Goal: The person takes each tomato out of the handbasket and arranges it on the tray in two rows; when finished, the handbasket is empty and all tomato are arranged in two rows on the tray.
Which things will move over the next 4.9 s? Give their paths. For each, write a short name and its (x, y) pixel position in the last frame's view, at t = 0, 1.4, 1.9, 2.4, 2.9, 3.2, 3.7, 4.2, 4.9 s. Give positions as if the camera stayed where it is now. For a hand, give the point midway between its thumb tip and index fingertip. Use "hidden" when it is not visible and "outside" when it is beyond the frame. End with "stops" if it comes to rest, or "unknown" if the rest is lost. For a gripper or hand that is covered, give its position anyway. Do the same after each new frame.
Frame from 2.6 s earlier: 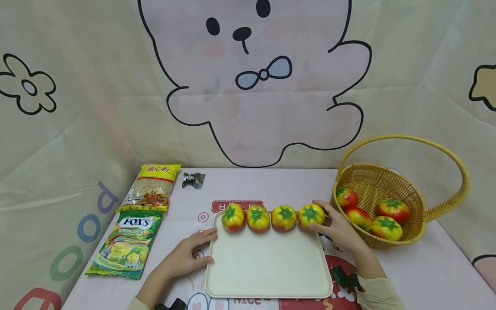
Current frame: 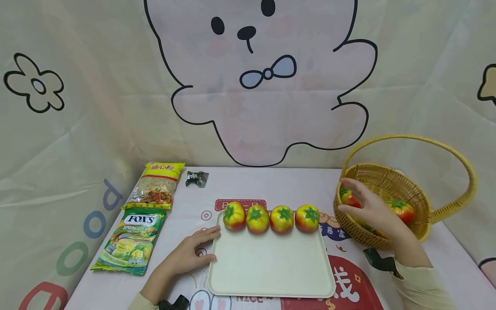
yellow-red tomato: (350, 197) (349, 197) (349, 196) (357, 187) (355, 189) (341, 197) (303, 218) (260, 236) (232, 252)
right hand: (346, 193) (349, 193) (350, 194) (360, 185) (359, 188) (345, 195) (306, 216) (261, 235) (232, 251)

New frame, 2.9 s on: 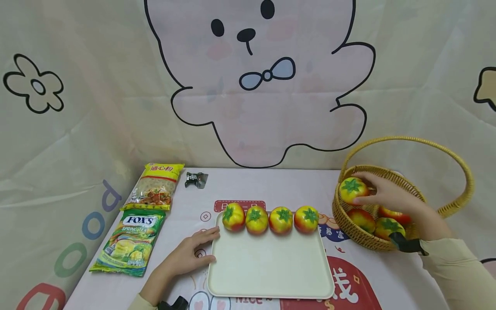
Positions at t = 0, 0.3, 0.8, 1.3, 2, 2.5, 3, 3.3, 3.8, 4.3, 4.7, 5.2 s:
yellow-red tomato: (353, 190) (340, 198) (302, 218) (259, 237) (231, 252) (229, 254) (230, 255) (233, 253) stops
right hand: (358, 189) (344, 196) (305, 217) (261, 236) (232, 251) (229, 252) (229, 252) (230, 251) (229, 249) (232, 245) (259, 224) (329, 200)

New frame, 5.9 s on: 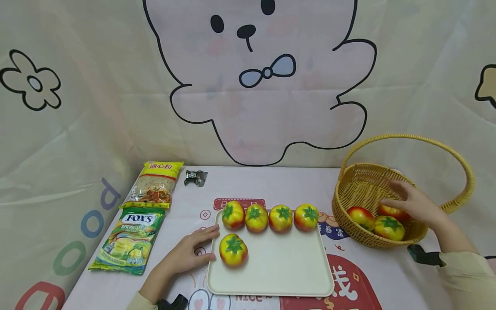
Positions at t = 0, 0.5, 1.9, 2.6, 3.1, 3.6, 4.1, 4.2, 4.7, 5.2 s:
yellow-red tomato: (394, 211) (391, 207) (387, 194) (356, 195) (315, 211) (278, 237) (266, 245) (264, 247) (259, 250) (259, 253)
right hand: (391, 192) (395, 200) (387, 191) (357, 193) (315, 210) (278, 235) (265, 244) (263, 246) (258, 250) (257, 252)

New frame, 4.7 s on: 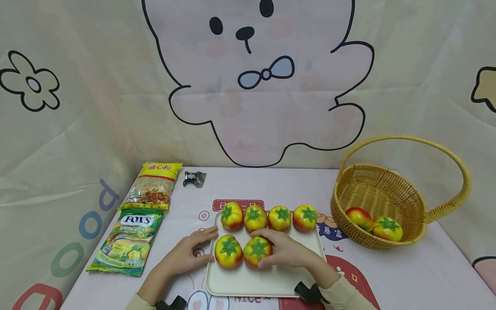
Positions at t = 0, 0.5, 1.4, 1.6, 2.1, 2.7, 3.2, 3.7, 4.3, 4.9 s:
yellow-red tomato: (387, 229) (387, 229) (387, 229) (387, 229) (387, 229) (387, 228) (386, 227) (386, 225) (390, 219) (378, 213)
right hand: (256, 251) (256, 253) (275, 241) (301, 231) (374, 220) (391, 222) (390, 225) (389, 225) (392, 217) (383, 211)

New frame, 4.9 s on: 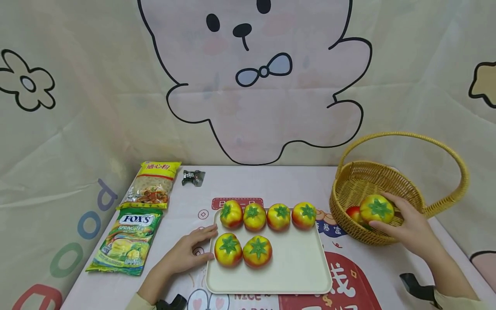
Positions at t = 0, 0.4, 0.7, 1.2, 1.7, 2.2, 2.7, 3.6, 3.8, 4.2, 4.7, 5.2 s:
yellow-red tomato: (377, 210) (346, 220) (323, 228) (294, 243) (286, 250) stops
right hand: (382, 208) (348, 219) (325, 228) (296, 243) (287, 249) (287, 249) (291, 248) (357, 215) (366, 215) stops

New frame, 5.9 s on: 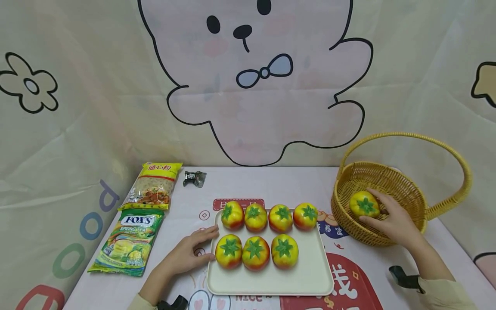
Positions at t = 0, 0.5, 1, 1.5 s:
yellow-red tomato: (364, 206) (358, 210) (329, 236) hidden
right hand: (369, 203) (361, 209) (332, 236) unknown

